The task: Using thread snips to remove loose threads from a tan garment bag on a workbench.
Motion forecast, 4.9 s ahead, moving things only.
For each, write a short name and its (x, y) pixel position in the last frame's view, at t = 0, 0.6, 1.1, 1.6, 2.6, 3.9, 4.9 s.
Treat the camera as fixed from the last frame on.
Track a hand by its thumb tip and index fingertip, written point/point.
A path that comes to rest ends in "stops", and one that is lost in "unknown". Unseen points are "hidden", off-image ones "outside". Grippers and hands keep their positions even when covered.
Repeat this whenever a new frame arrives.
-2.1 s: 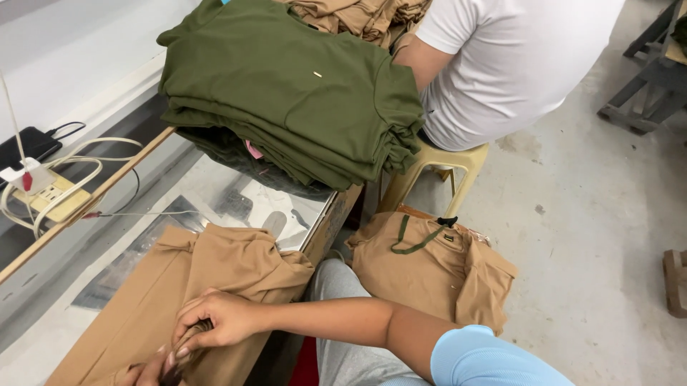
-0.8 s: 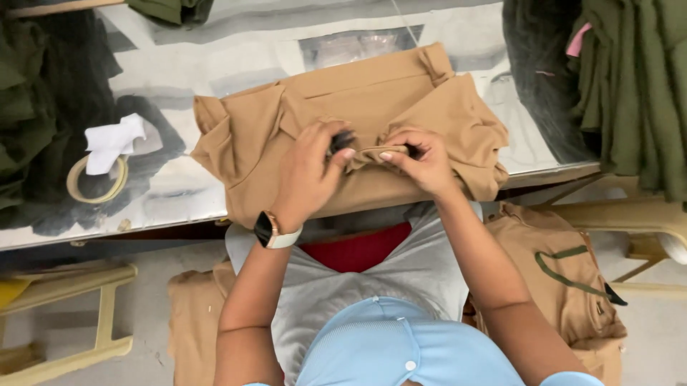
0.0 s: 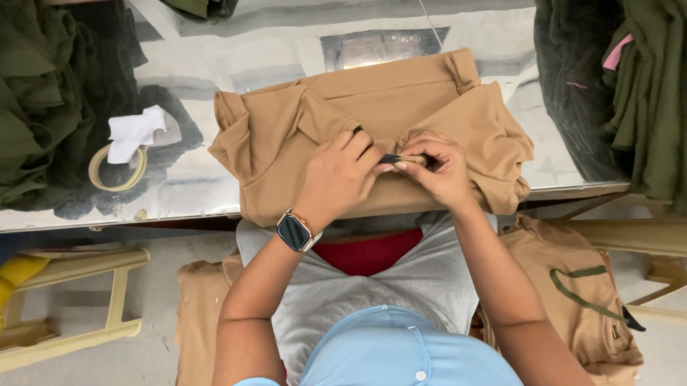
black thread snips: (386, 159) (389, 159) (393, 160) (393, 159) (371, 153) (382, 159) (386, 158)

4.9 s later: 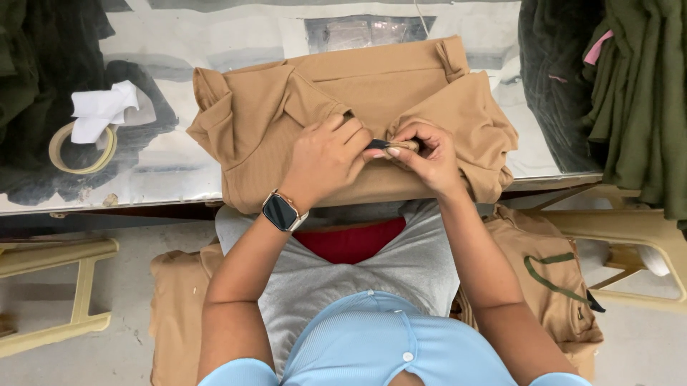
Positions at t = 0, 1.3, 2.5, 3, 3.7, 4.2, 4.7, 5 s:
left hand: (379, 153)/(366, 141) (388, 148)/(373, 140) (378, 143)/(367, 133) (380, 153)/(372, 143) (384, 152)/(376, 141) (383, 151)/(377, 137) (388, 151)/(383, 135) (387, 152)/(378, 140)

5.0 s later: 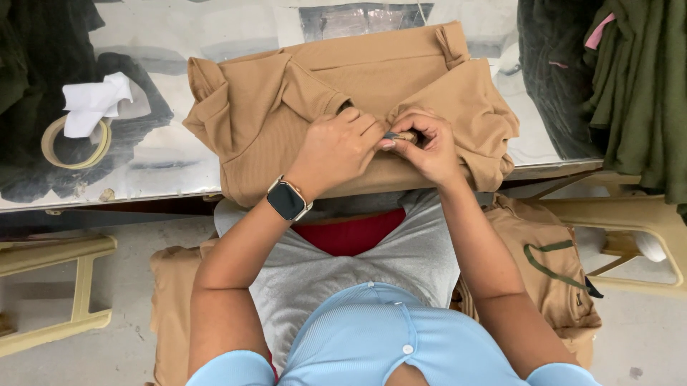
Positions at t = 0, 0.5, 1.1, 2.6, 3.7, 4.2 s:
black thread snips: (389, 135) (355, 122) (369, 132) (399, 135) (375, 128) (380, 132)
tan garment: (352, 107) (354, 107) (352, 111) (364, 117) (356, 109) (358, 108)
left hand: (387, 143)/(378, 131) (383, 132)/(378, 112) (377, 143)/(370, 122) (376, 124)/(387, 122) (377, 137)/(368, 122) (382, 135)/(375, 127)
right hand: (383, 142)/(391, 138) (383, 142)/(392, 137) (383, 143)/(391, 138) (405, 131)/(405, 125) (385, 141)/(391, 139) (385, 141)/(391, 139)

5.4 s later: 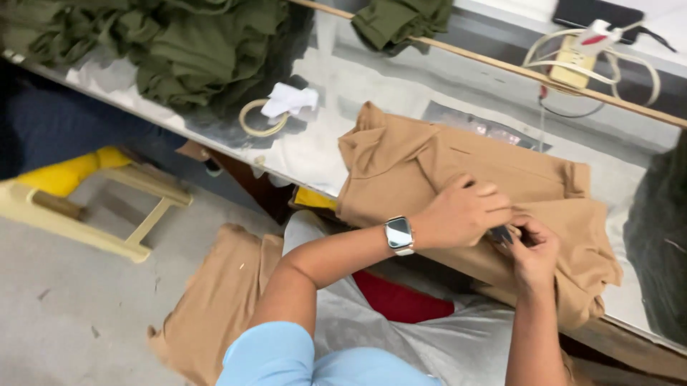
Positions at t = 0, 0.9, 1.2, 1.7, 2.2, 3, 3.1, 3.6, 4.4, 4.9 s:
black thread snips: (500, 233) (506, 242) (507, 200) (498, 213) (501, 217) (483, 220) (482, 218) (485, 218) (499, 228) (497, 229)
tan garment: (472, 206) (474, 204) (474, 209) (483, 198) (485, 195) (481, 195) stops
left hand: (499, 218)/(509, 215) (502, 218)/(508, 221) (510, 213)/(507, 187) (500, 224)/(497, 206) (504, 218)/(496, 205) (484, 220)/(490, 218) (478, 216)/(486, 213) (494, 232)/(484, 217) stops
right hand: (499, 228)/(509, 222) (515, 227)/(516, 224) (498, 234)/(505, 227) (499, 230)/(502, 232) (497, 229)/(503, 231) (500, 226)/(500, 225) (497, 228)/(501, 226) (497, 242)/(506, 238) (494, 240)/(502, 238) (490, 240)/(500, 237)

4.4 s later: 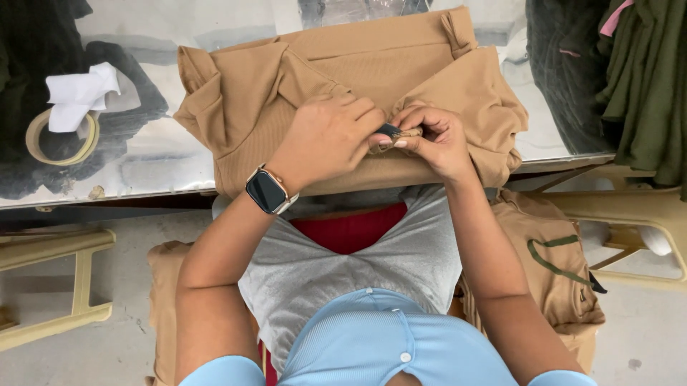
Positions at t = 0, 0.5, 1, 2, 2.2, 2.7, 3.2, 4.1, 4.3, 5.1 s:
black thread snips: (388, 131) (389, 131) (388, 136) (388, 136) (388, 135) (384, 134) (386, 134) (387, 135) (391, 134) (366, 112)
left hand: (386, 139)/(377, 122) (389, 137)/(377, 124) (382, 139)/(370, 126) (383, 141)/(372, 127) (384, 140)/(371, 126) (382, 138)/(372, 137) (386, 139)/(378, 127) (387, 140)/(379, 130) (388, 138)/(382, 131) (388, 117)/(384, 107)

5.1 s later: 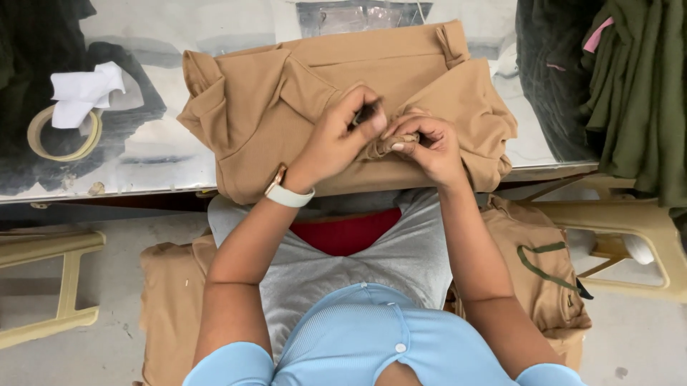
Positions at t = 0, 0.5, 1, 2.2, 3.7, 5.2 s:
black thread snips: (365, 114) (384, 137) (376, 127) (388, 137) (392, 137) (385, 130)
left hand: (385, 118)/(382, 110) (389, 144)/(374, 132) (401, 147)/(395, 121) (388, 141)/(377, 143) (391, 141)/(382, 138) (391, 141)/(380, 125)

